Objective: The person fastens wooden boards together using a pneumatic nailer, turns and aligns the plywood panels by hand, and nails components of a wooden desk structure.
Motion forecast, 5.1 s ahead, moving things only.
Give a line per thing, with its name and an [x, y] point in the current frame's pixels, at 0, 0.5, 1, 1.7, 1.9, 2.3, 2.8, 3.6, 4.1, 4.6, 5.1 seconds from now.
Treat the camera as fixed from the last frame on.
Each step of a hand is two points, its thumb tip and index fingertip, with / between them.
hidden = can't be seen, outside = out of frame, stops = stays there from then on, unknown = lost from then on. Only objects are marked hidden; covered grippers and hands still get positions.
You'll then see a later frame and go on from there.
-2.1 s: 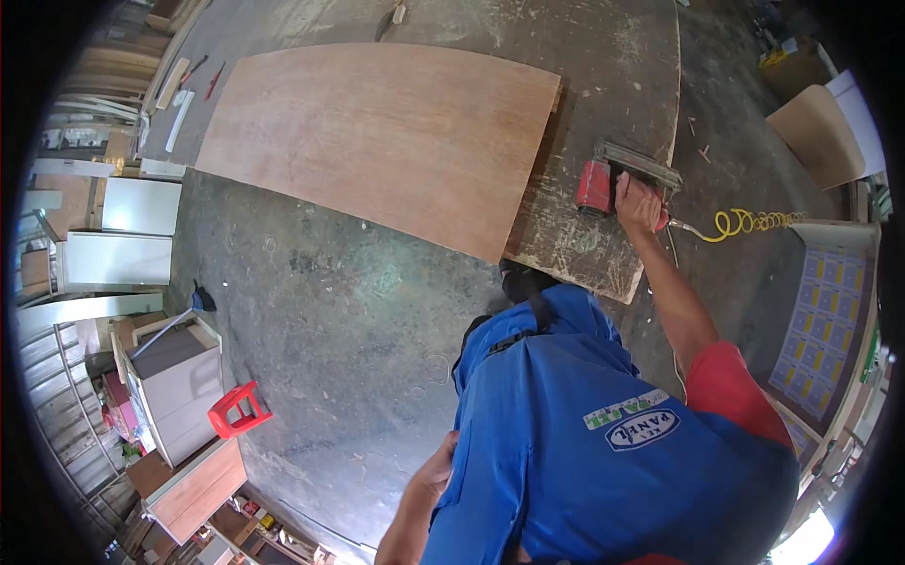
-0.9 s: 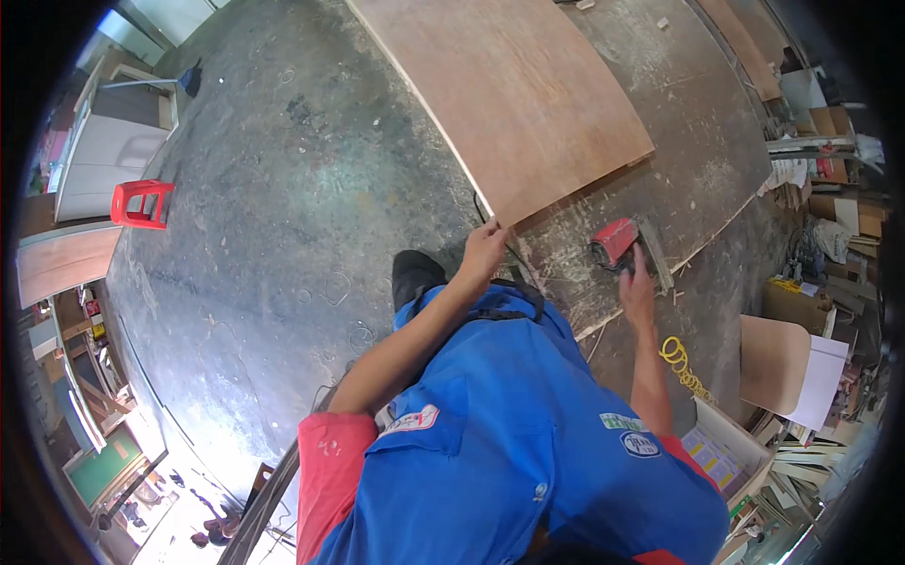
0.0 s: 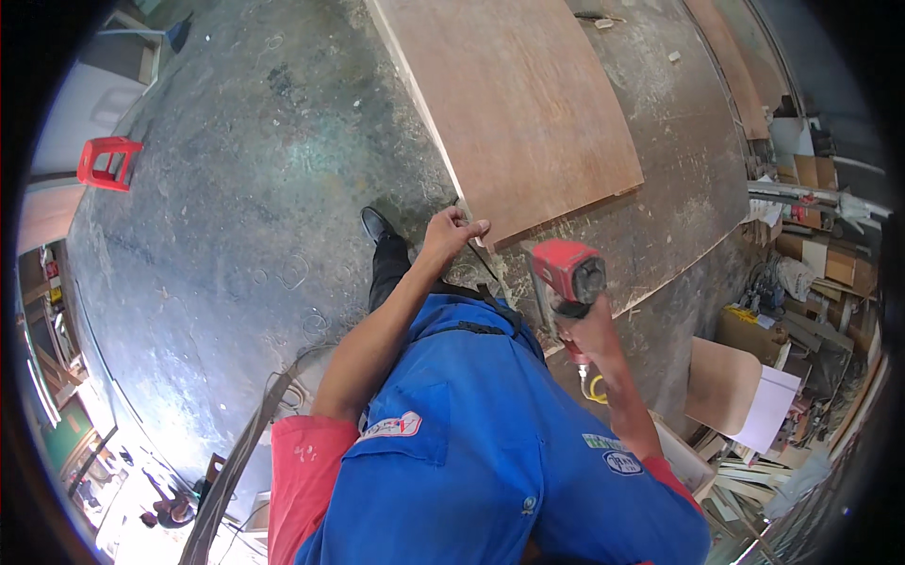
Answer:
red pneumatic nail gun: [566, 280] [548, 253] [544, 250] [553, 252] [554, 250] [554, 252] [578, 250] [550, 242] [544, 241] [546, 238] [569, 227]
large plywood panel: [506, 99] [521, 90] [520, 100] [519, 99] [518, 102] [520, 108] [522, 116] [512, 99] [510, 100] [505, 91] [503, 69]
left hand: [484, 222]/[470, 222] [494, 226]/[478, 226] [494, 228]/[479, 225] [491, 229]/[473, 208] [488, 228]/[474, 213] [487, 230]/[474, 215] [485, 231]/[471, 219] [476, 219]/[470, 220] [477, 221]/[470, 216] [477, 219]/[468, 213] [423, 58]/[400, 47]
right hand: [556, 307]/[559, 300] [544, 285]/[546, 278] [537, 271]/[540, 270] [544, 279]/[544, 266] [546, 276]/[546, 263] [545, 279]/[548, 262] [565, 280]/[567, 266] [546, 270]/[547, 268] [536, 269]/[541, 263] [540, 266]/[543, 264] [546, 263]/[552, 255]

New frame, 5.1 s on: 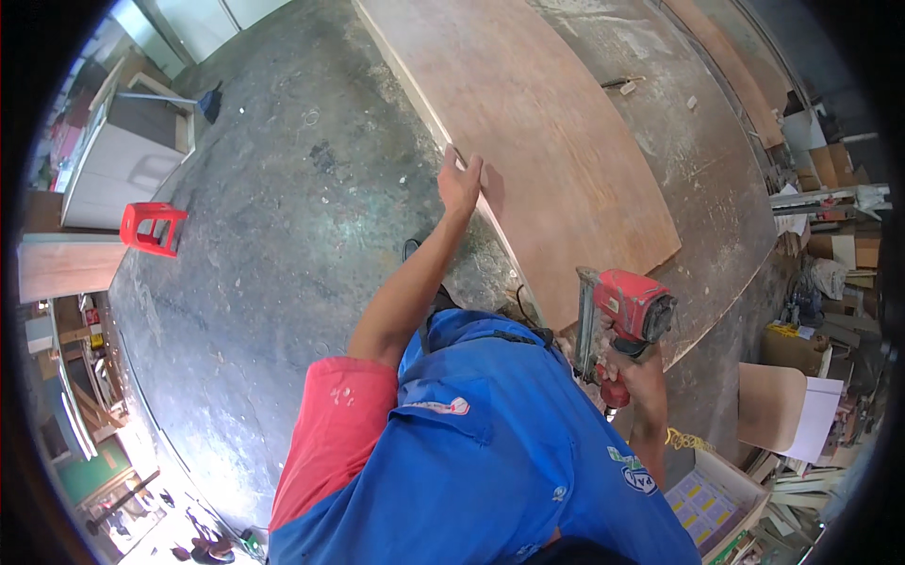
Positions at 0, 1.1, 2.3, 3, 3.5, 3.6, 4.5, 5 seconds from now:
red pneumatic nail gun: [624, 314] [521, 159] [590, 200] outside outside outside outside outside
large plywood panel: [544, 148] [522, 111] [507, 101] [472, 46] [458, 33] [455, 24] [441, 20] [444, 17]
left hand: [477, 155]/[453, 142] [471, 164]/[464, 157] [438, 120]/[421, 112] [394, 25]/[381, 23] stops
right hand: [606, 347]/[610, 339] [516, 186]/[518, 182] [585, 226]/[589, 215] [624, 17]/[645, 13] [419, 3]/[421, 0] [414, 11]/[414, 9] [398, 4]/[398, 5] [403, 4]/[403, 6]

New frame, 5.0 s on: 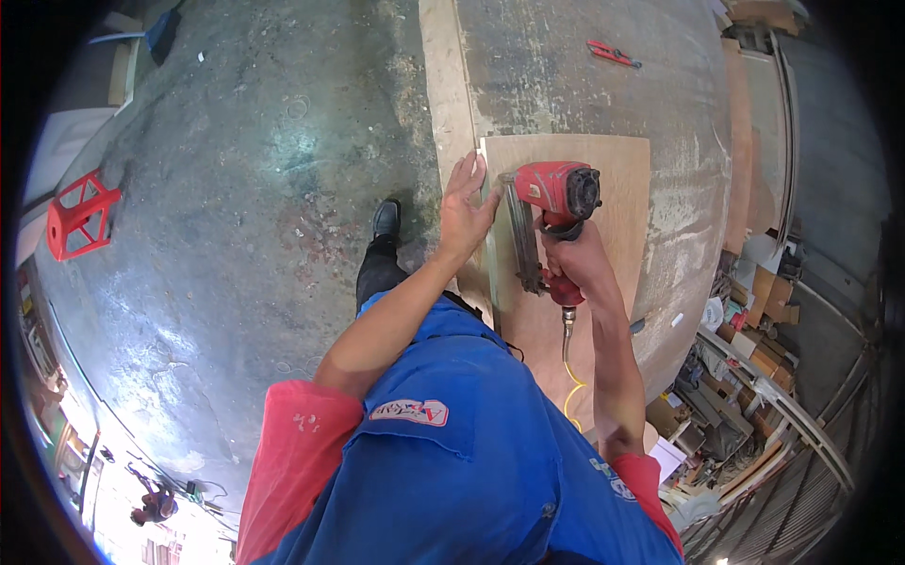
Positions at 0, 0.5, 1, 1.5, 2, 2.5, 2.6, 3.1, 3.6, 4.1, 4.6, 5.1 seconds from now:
red pneumatic nail gun: [553, 201] [564, 205] [565, 204] [570, 332] [574, 424] [612, 409] [612, 403] [608, 414] stops
large plywood panel: [571, 299] [566, 298] [560, 296] [578, 270] [544, 302] [541, 333] [542, 337] [546, 355] [550, 334] [515, 425] [446, 455] outside
right hand: [544, 231]/[540, 220] [553, 232]/[549, 224] [552, 231]/[550, 227] [544, 347]/[550, 336] [552, 434]/[560, 426] [598, 413]/[606, 410] [598, 405]/[610, 402] [589, 379]/[599, 375] [607, 380]/[601, 379] [560, 547]/[550, 539] [495, 548]/[515, 527] outside/[522, 545]

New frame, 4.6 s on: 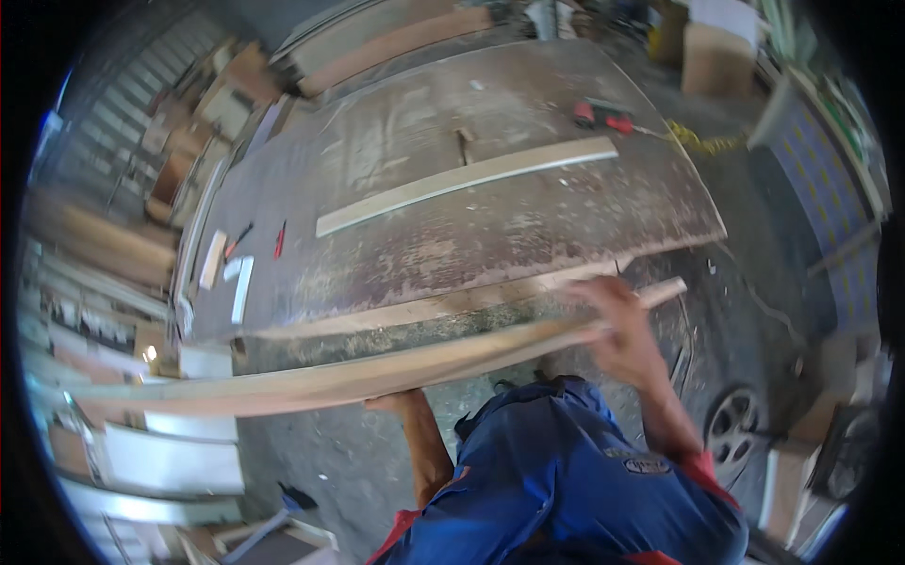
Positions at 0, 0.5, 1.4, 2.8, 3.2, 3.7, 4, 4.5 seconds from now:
large plywood panel: [396, 374] [257, 275] [523, 255] [486, 221] [492, 219] [506, 221] [503, 223] [503, 212]
long narrow wooden strip: [464, 177] [464, 177] [464, 177] [379, 114] [451, 187] [530, 310] [530, 316] [569, 245]
left hand: [358, 384]/[366, 356] [234, 408]/[227, 389] [481, 188]/[472, 201] [304, 198]/[294, 169] [328, 265]/[320, 231] [446, 324]/[446, 295] [414, 272]/[426, 285] [488, 286]/[485, 306]
right hand: [574, 329]/[567, 284] [536, 329]/[511, 291] [563, 349]/[545, 340] [511, 282]/[505, 275] [509, 304]/[508, 320] [550, 306]/[532, 302] [556, 308]/[541, 308] [562, 270]/[555, 266]

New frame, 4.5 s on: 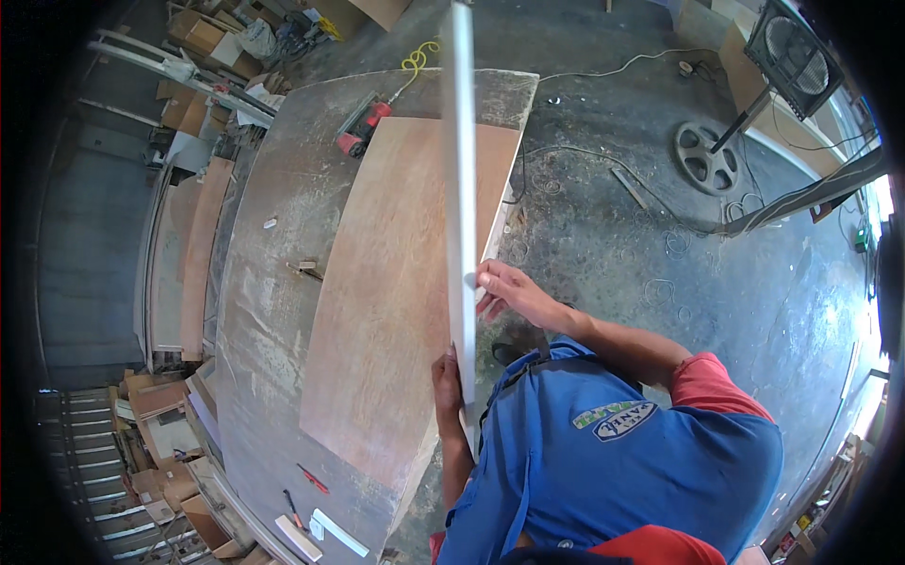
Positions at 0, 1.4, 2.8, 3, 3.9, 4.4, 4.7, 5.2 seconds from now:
large plywood panel: [396, 290] [409, 261] [407, 287] [406, 282] [396, 288] [411, 290] [415, 289] [394, 301]
long narrow wooden strip: [462, 254] [426, 382] [525, 321] [524, 315] [463, 297] hidden hidden hidden
left hand: [456, 344]/[473, 355] [428, 316]/[445, 365] [417, 388]/[433, 374] [408, 389]/[429, 372] [402, 401]/[417, 386] [384, 473]/[381, 480] [390, 472]/[387, 469] [380, 486]/[385, 486]
right hand: [482, 277]/[474, 276] [483, 305]/[447, 363] [543, 260]/[529, 271] [541, 266]/[527, 279] [486, 279]/[503, 296] [506, 246]/[516, 251] [526, 171]/[531, 168] [505, 126]/[509, 119]

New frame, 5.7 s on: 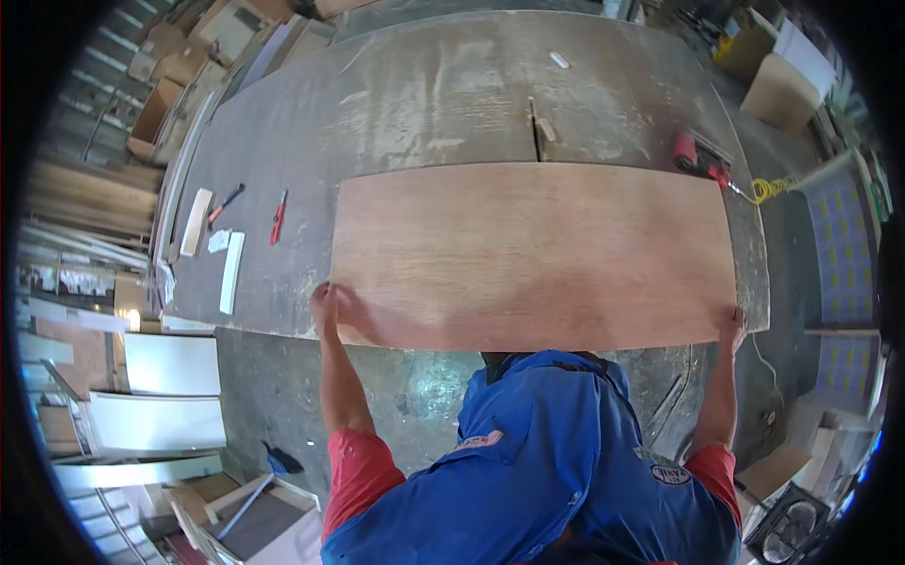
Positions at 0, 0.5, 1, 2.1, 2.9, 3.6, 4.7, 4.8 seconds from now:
large plywood panel: [537, 254] [538, 257] [526, 256] [542, 253] [524, 255] [533, 261] [555, 261] [558, 262]
left hand: [332, 278]/[331, 279] [346, 184]/[341, 185] [325, 195]/[322, 201] [321, 287]/[321, 285] [324, 303]/[330, 311] [316, 338]/[325, 333] [309, 324]/[305, 320] [311, 322]/[307, 319]
right hand: [727, 302]/[731, 300] [716, 390]/[730, 380] [681, 418]/[689, 413] [730, 302]/[726, 298] [738, 297]/[736, 297] [731, 313]/[727, 311] [709, 330]/[715, 318] [711, 332]/[717, 326]

